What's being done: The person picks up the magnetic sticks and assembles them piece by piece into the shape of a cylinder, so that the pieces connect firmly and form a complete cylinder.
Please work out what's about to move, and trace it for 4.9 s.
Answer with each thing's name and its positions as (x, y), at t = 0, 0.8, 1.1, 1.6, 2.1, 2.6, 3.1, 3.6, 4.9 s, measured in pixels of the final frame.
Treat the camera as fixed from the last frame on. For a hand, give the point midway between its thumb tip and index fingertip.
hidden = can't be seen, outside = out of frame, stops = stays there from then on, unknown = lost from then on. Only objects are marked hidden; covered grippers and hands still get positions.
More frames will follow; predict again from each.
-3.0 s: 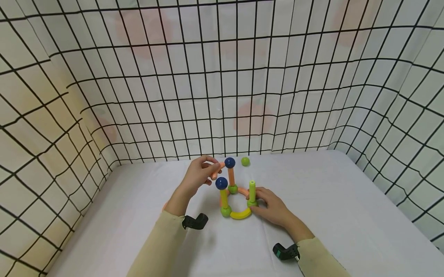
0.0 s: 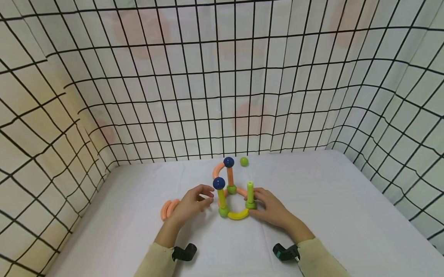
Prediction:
magnetic stick and ball cylinder frame: (234, 195) (229, 193) (228, 192) (226, 190) (224, 187) stops
curved pink magnetic stick: (217, 169) (217, 165) (216, 164) (218, 161) (219, 159) stops
left hand: (217, 195) (221, 204) (221, 203) (218, 198) (216, 193) stops
right hand: (249, 205) (243, 205) (242, 205) (241, 208) (241, 202) (249, 190) (250, 173) (247, 165) (245, 167)

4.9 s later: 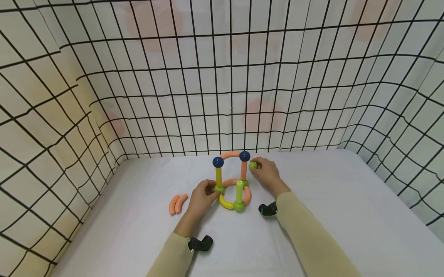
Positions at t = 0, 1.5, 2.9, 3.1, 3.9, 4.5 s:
green magnetic ball: (253, 165) (245, 174) (242, 177) stops
right hand: (254, 165) (246, 171) (242, 176) (248, 172) (248, 176) (247, 179)

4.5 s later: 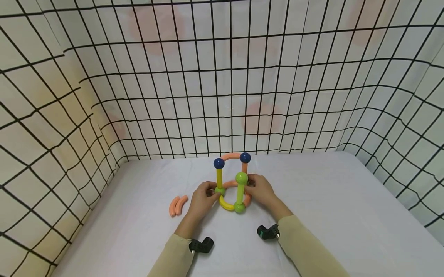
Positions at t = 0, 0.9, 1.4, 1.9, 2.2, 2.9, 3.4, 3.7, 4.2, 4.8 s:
left hand: (222, 188) (222, 189) (221, 188) (210, 188) (194, 185) (177, 192) (179, 197) (180, 199) (180, 200) (175, 193)
right hand: (246, 181) (251, 184) (255, 184) (254, 190) (247, 195) (242, 202) stops

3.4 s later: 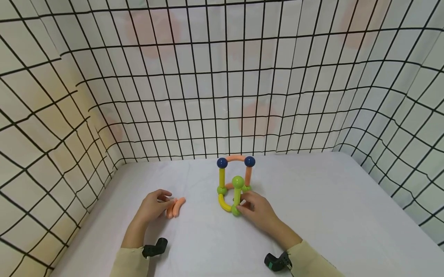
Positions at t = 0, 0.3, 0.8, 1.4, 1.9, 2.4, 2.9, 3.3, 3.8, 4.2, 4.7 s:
curved pink magnetic stick: (170, 208) (170, 208) (170, 208) (167, 202) (172, 194) (185, 191) (199, 186) (210, 183) (219, 179) stops
left hand: (177, 198) (178, 201) (178, 202) (172, 195) (176, 186) (189, 184) (203, 181) (214, 177) (221, 173) stops

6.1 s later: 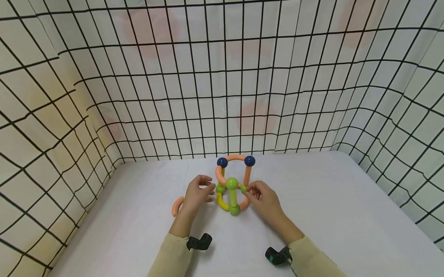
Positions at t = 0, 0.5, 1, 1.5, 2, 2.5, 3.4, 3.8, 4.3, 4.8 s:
curved pink magnetic stick: (235, 157) (235, 157) (236, 157) (241, 157) (244, 157) (249, 158) (255, 161) (256, 163) stops
green magnetic ball: (232, 183) (232, 183) (232, 183) (232, 182) (229, 181) (227, 178) (223, 171) (221, 169) stops
curved pink magnetic stick: (219, 175) (219, 175) (219, 176) (221, 173) (222, 169) (224, 165) (229, 160) stops
left hand: (216, 182) (221, 189) (222, 191) (224, 189) (226, 185) (223, 184) (221, 179) (221, 179) (214, 178) (196, 180)
right hand: (249, 191) (250, 185) (248, 186) (252, 187) (253, 189) (255, 192) (253, 197) (251, 199) stops

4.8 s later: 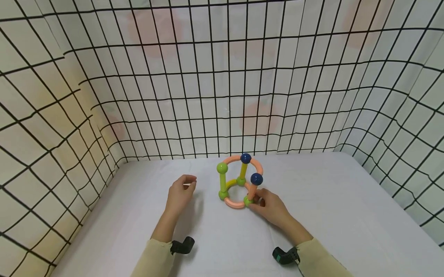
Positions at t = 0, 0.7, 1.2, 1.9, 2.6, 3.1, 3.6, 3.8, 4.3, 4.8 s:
curved pink magnetic stick: (179, 204) (179, 204) (180, 204) (185, 198) (197, 189) (216, 191) (230, 185) (233, 183) (232, 180) (232, 178)
left hand: (198, 180) (185, 193) (187, 201) (193, 195) (204, 186) (221, 187) (235, 181) (238, 179) (237, 175) (236, 174)

